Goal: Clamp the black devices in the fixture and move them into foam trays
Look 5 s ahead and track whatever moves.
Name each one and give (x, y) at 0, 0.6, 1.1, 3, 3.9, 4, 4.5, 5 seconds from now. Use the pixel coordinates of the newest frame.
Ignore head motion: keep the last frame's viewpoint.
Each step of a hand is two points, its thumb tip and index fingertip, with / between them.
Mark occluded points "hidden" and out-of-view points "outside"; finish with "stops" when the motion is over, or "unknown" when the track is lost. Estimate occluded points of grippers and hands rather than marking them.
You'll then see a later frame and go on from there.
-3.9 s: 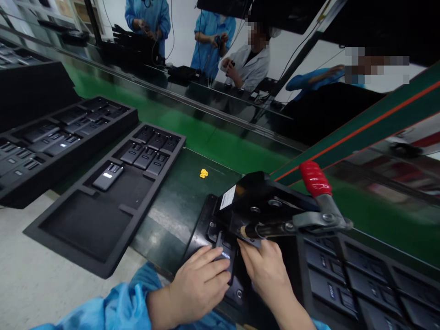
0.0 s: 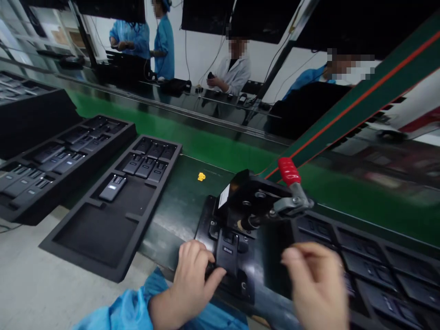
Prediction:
black rectangular device: (228, 251) (244, 258) (351, 304) outside hidden hidden hidden hidden
black rectangular device: (113, 187) (113, 187) (113, 187) hidden (106, 187) (108, 184) (116, 193) (235, 262)
left hand: (219, 264)/(213, 262) (228, 260)/(223, 264) (235, 226)/(229, 228) unknown
right hand: (286, 247)/(290, 247) (246, 258)/(245, 269) (355, 316)/(325, 298) (350, 305)/(329, 300) unknown

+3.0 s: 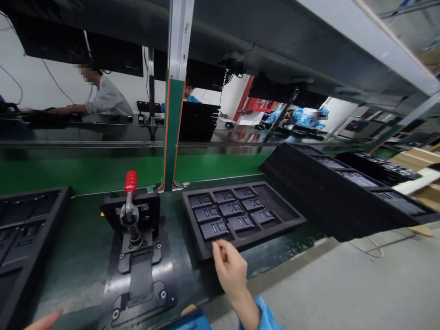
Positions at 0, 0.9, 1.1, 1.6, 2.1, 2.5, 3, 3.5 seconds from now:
black rectangular device: hidden outside outside outside (114, 293) (132, 280) (134, 277) (129, 278)

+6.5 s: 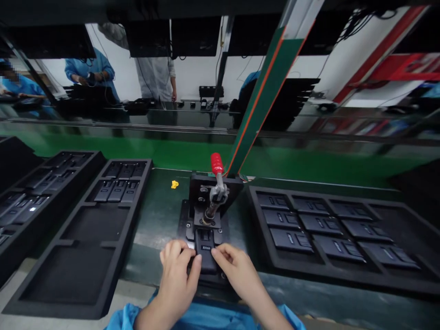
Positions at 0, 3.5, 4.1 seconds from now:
black rectangular device: (104, 191) (147, 240) (203, 254)
left hand: (195, 256)/(196, 257) (146, 241)/(134, 257) (201, 254)/(203, 257)
right hand: (212, 248)/(218, 262) (206, 270)/(209, 269) (210, 254)/(215, 268)

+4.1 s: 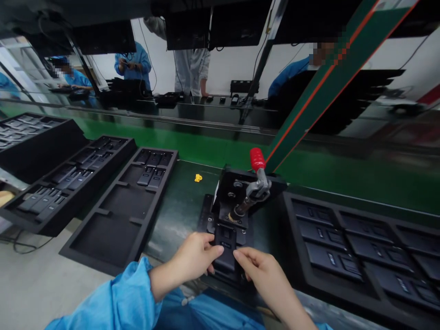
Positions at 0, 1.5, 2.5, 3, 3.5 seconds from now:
red-handled clamp lever: (257, 159) (257, 159) hidden hidden (306, 183)
left hand: (223, 248)/(224, 252) (230, 291)/(229, 270) (226, 277)/(231, 271) (228, 276)/(231, 270) (224, 279)/(231, 269)
right hand: (234, 251)/(236, 266) (282, 107)/(273, 115) unknown

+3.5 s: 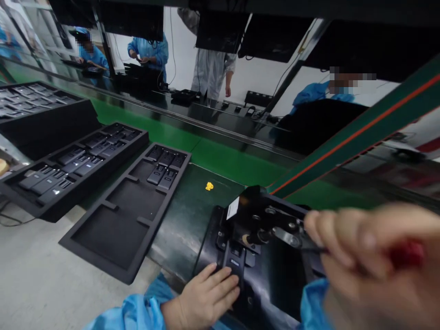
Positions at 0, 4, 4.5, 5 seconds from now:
black rectangular device: (156, 174) (212, 269) (233, 268) (233, 266)
red-handled clamp lever: (402, 252) (298, 191) stops
left hand: (232, 303)/(239, 293) (215, 266)/(196, 273) (234, 270)/(230, 267) (228, 261)/(227, 263)
right hand: (401, 178)/(349, 219) (240, 303)/(231, 301) (245, 273)/(244, 286) (247, 269)/(246, 286)

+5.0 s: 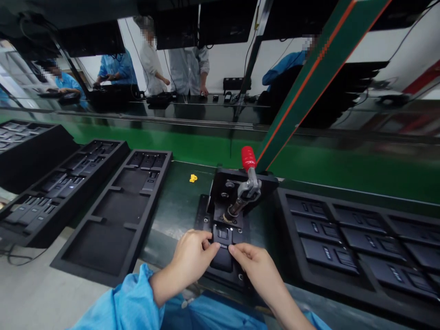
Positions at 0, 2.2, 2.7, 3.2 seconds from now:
left hand: (214, 243)/(214, 246) (226, 279)/(228, 270) (231, 288)/(228, 269) (212, 257)/(211, 251)

